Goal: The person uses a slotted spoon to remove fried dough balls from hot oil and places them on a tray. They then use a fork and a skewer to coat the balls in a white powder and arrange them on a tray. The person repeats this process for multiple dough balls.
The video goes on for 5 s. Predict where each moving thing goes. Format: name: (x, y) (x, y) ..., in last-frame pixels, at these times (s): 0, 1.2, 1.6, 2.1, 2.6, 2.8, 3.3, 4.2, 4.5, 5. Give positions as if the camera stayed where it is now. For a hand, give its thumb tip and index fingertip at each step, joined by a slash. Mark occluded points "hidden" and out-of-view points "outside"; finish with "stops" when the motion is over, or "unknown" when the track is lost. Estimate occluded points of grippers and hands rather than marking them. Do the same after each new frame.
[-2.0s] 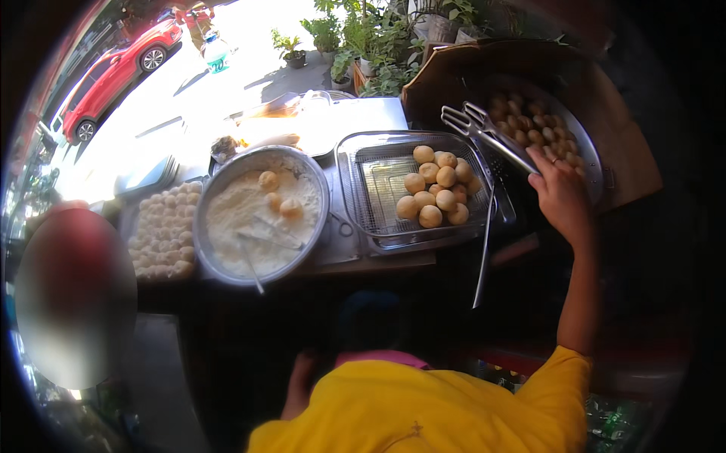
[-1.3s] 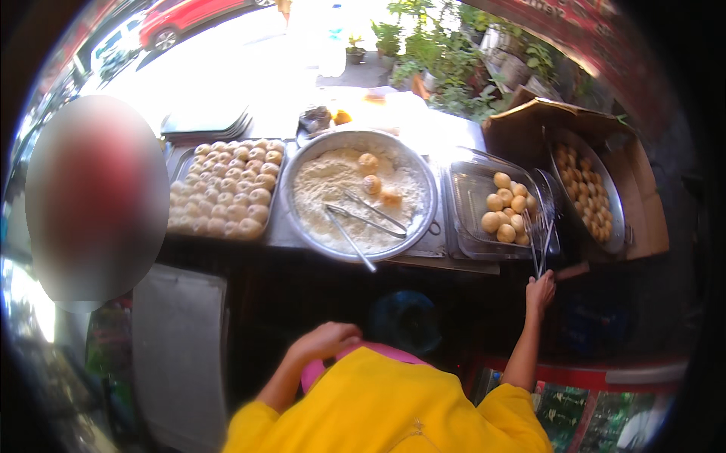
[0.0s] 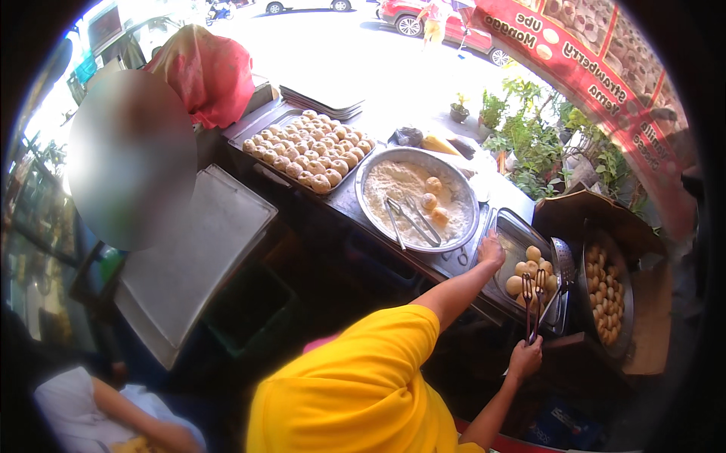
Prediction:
large metal tongs: (533, 308) (449, 227) (436, 246) (505, 283) (527, 309) (524, 311) (540, 307) (535, 283) hidden hidden
wire mesh basket: (524, 266) (434, 105) (464, 105) (496, 195) (517, 268) (510, 266) (515, 257) (519, 267) stops
slotted metal spoon: (559, 283) (479, 132) (483, 141) (560, 226) (565, 287) (547, 285) (531, 278) (524, 286) stops
batch of golden fried dough balls: (531, 277) (421, 163) (422, 196) stops
left hand: (494, 246)/(492, 235) (405, 74)/(436, 62) (390, 63)/(434, 59) (453, 147)/(454, 121) (482, 239)/(481, 214) (483, 250)/(490, 221) (490, 261)/(498, 232) (411, 185)/(424, 184) (419, 204)/(423, 206) (431, 225)/(444, 235)
right hand: (526, 342)/(536, 337) (455, 261)/(467, 251) (443, 268)/(454, 259) (485, 293)/(503, 292) (501, 321)/(513, 326) (494, 317)/(502, 322) (507, 305)/(506, 309) (527, 296)/(535, 296) (529, 312)/(541, 315) (391, 396)/(395, 396)

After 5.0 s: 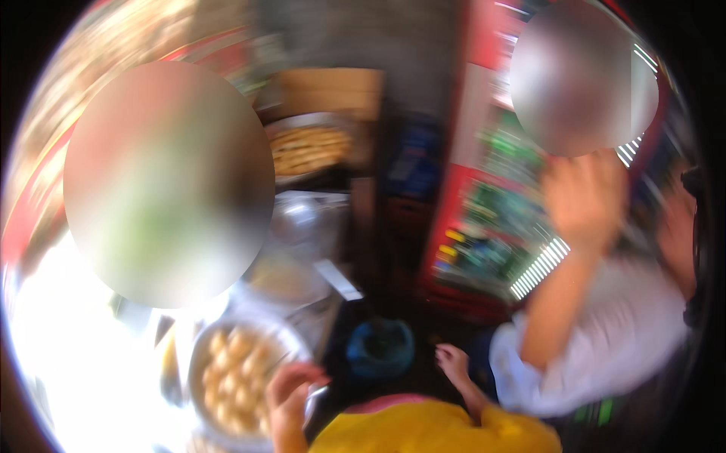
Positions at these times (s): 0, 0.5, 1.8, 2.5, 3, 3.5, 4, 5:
thin metal skewer: (292, 417) (284, 433) hidden (283, 403) (283, 399) (269, 421) (251, 448) (250, 452)
left hand: (305, 389)/(305, 369) (260, 450)/(273, 445) (363, 400)/(357, 377) (330, 395)/(314, 380) (328, 387)/(316, 381) (280, 398)/(271, 393) (226, 452)/(231, 443) outside/(225, 452)
right hand: (438, 352)/(437, 348) (319, 344)/(305, 332) (375, 362)/(368, 346) (289, 371)/(276, 360) (288, 369)/(276, 355) (271, 370)/(259, 357) (296, 353)/(296, 341) (300, 356)/(288, 350)

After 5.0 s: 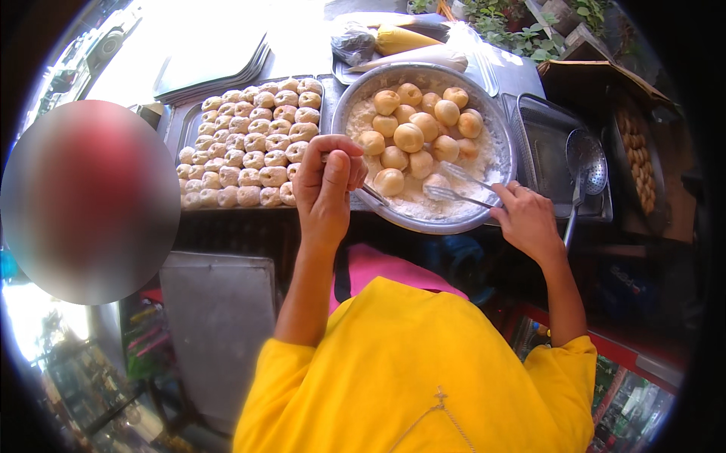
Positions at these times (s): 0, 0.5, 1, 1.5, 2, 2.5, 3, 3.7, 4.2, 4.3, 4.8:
small fork-tipped metal tongs: (471, 189) (471, 184) (454, 205) (457, 198) (473, 210) (472, 165) (190, 119) (182, 139) (225, 87) (305, 76) (453, 199)
thin metal skewer: (365, 187) (374, 178) (395, 169) (408, 152) (469, 186) (291, 154) (122, 195) (133, 167) (136, 178) (160, 170) (263, 134)
fried dough ball: (437, 185) (443, 177) (430, 188) (433, 189) (433, 175) (432, 160) (180, 134) (200, 145) hidden hidden hidden
left hand: (335, 154)/(353, 153) (355, 141)/(375, 144) (391, 141)/(406, 149) (419, 138)/(430, 148) (492, 186)/(478, 186) (278, 140)/(294, 132) (106, 204)/(107, 194) (128, 161)/(135, 154) (94, 209)/(94, 191) (103, 204)/(104, 182) (169, 148)/(187, 123)
right hand: (497, 210)/(499, 193) (499, 212)/(499, 195) (483, 224)/(486, 207) (482, 216)/(484, 198) (485, 214)/(486, 200) (517, 181)/(510, 158) (224, 104)/(219, 96) (206, 120)/(213, 124) (279, 88)/(273, 66) (375, 92)/(365, 69) (479, 222)/(486, 217)

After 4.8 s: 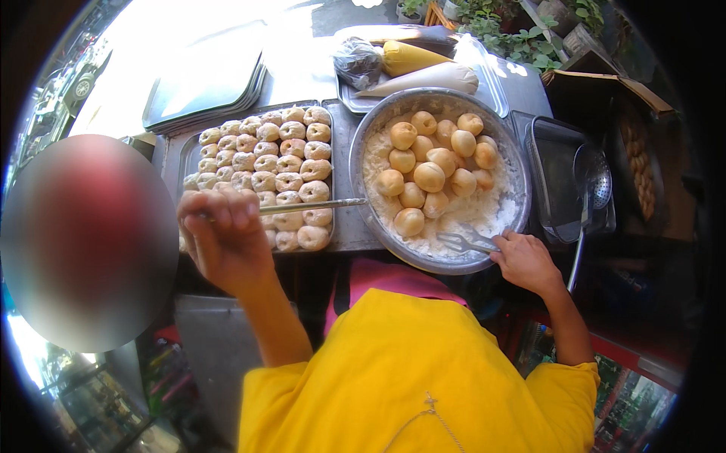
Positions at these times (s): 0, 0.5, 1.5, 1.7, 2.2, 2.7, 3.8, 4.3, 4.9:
small fork-tipped metal tongs: (474, 242) (467, 204) (472, 232) (477, 231) (484, 226) (237, 138) (442, 222) (473, 221) (494, 224)
thin metal skewer: (289, 207) (288, 235) (448, 204) (465, 209) (230, 200) (138, 216) (207, 213) (280, 217) (287, 222)
fried dough ball: (436, 204) (439, 204) (449, 227) (453, 226) (462, 225) (236, 140) hidden hidden hidden
fried dough ball: hidden hidden hidden hidden hidden hidden (407, 222) (458, 213) (467, 211)
left hand: (181, 231)/(197, 199) (187, 265)/(199, 241) (456, 207)/(466, 207) (485, 215)/(484, 213) (185, 245)/(191, 186) (118, 221)/(122, 210) (135, 279)/(150, 259) (178, 279)/(200, 254) (183, 279)/(209, 262)
right hand: (495, 256)/(501, 249) (499, 204)/(486, 189) (507, 236)/(498, 225) (504, 236)/(497, 226) (512, 235)/(508, 223) (278, 129)/(263, 116) (485, 235)/(473, 213) (497, 243)/(498, 225) (520, 248)/(523, 237)

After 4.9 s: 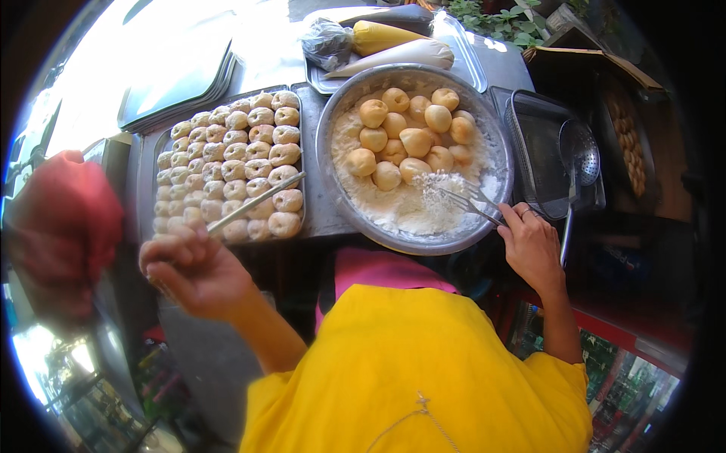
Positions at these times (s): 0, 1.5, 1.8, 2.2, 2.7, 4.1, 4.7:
small fork-tipped metal tongs: (474, 202) (456, 208) (329, 106) (168, 136) (220, 109) (422, 211) (429, 209)
thin metal skewer: (244, 208) (158, 170) (112, 194) (113, 197) (114, 202) (287, 223) (392, 196)
fried dough ball: (445, 189) (432, 202) (289, 115) (157, 146) hidden hidden hidden
fried dough ball: hidden hidden hidden hidden hidden (390, 198) (380, 179)
left hand: (144, 274)/(168, 255) (152, 180)/(152, 164) (91, 195)/(95, 188) (101, 171)/(106, 166) (80, 225)/(85, 219) (238, 249)/(252, 228) (405, 183)/(410, 182)
right hand: (504, 226)/(506, 215) (496, 224)/(490, 206) (385, 110)/(360, 88) (180, 124)/(189, 125) (256, 96)/(241, 83) (451, 224)/(446, 198) (449, 226)/(446, 201)

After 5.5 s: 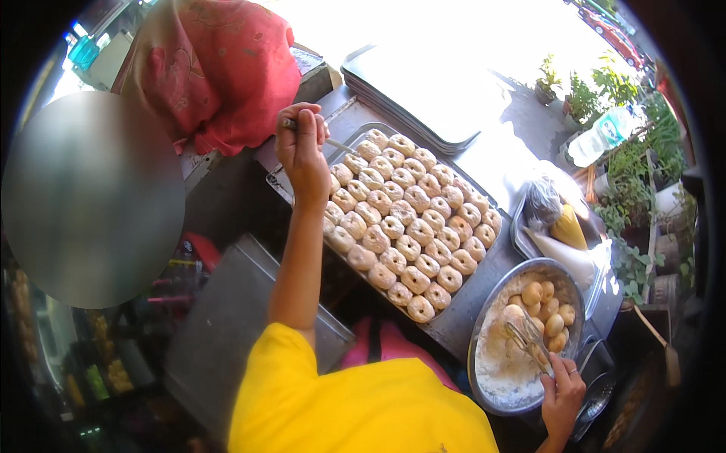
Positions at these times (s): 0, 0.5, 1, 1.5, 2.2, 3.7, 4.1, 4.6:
small fork-tipped metal tongs: (531, 343) (417, 128) (404, 133) (350, 146) hidden (351, 169) (361, 146) (373, 121)
thin metal skewer: (329, 140) (353, 111) (300, 140) (243, 180) (256, 194) (255, 202) (256, 199) (259, 197)
fried dough ball: (513, 318) (393, 118) (397, 136) hidden hidden hidden hidden hidden
left hand: (304, 109)/(314, 109) (347, 93)/(355, 96) (357, 97)/(366, 100) (233, 163)/(243, 158) (244, 173)/(253, 172) (238, 185)/(246, 185) stops
right hand: (546, 379)/(553, 356) (441, 140)/(436, 129) (435, 135)/(428, 140) (383, 133)/(367, 136) (329, 181)/(337, 180) (362, 168)/(361, 165) (367, 144)/(370, 142) (381, 117)/(386, 118)

